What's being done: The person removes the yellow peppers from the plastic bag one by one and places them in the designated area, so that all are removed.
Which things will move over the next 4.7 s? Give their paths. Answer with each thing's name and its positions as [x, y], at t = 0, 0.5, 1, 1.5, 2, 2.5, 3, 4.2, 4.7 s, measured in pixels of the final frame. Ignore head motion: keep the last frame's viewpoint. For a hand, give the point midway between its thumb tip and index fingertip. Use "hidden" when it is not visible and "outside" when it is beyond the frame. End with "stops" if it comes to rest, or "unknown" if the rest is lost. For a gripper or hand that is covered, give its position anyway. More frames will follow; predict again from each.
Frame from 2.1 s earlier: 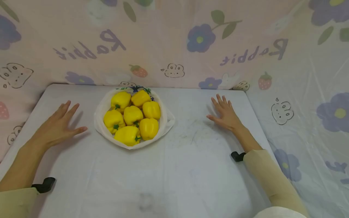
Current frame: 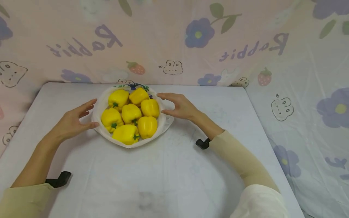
yellow bell pepper: [150, 108] [150, 108] [150, 108] [150, 108] [151, 107] [153, 100] [161, 94] [184, 90] [189, 90]
right hand: [160, 104] [154, 105] [152, 107] [151, 108] [152, 107] [157, 99] [165, 93] [189, 88] [193, 88]

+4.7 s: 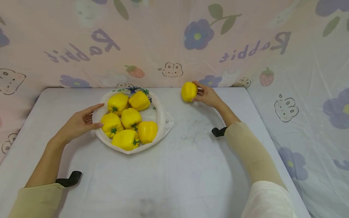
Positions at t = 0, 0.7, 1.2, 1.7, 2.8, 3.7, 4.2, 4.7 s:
right hand: [194, 90] [193, 90] [193, 88] [191, 88] [175, 103] [158, 121] [151, 128] [145, 131]

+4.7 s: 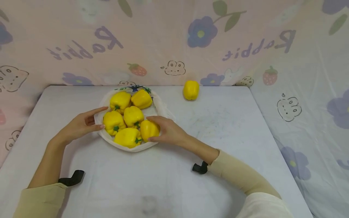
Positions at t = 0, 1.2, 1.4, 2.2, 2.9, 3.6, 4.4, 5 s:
yellow bell pepper: [149, 130] [151, 126] [154, 122] [170, 108] [184, 97] [196, 89] [206, 86] [208, 89]
right hand: [148, 130] [149, 127] [152, 122] [168, 107] [183, 95] [196, 87] [207, 83] [208, 86]

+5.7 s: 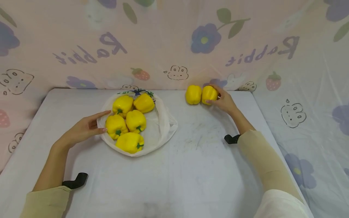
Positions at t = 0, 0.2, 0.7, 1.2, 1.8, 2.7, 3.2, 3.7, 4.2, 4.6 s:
right hand: [210, 92] [210, 94] [212, 89] [208, 86] [194, 87] [165, 92] [155, 95] [146, 99] [142, 99] [141, 99]

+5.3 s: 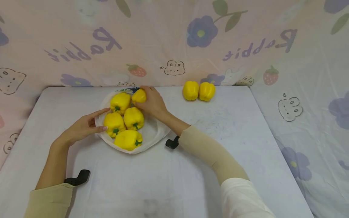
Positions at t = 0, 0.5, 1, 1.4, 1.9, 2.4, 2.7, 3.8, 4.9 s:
yellow bell pepper: [140, 97] [143, 90] [155, 89] [169, 87] [184, 84] [199, 83] [209, 81] [224, 87] [221, 93]
right hand: [138, 95] [144, 88] [154, 87] [168, 85] [185, 83] [199, 81] [209, 79] [227, 85] [225, 90]

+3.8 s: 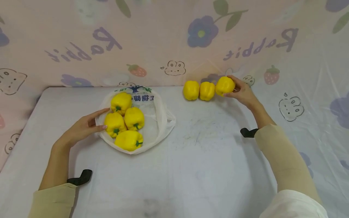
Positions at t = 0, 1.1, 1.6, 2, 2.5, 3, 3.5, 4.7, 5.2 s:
right hand: [228, 85] [226, 89] [227, 84] [220, 82] [208, 87] [192, 94] [177, 99] [146, 106] [137, 111]

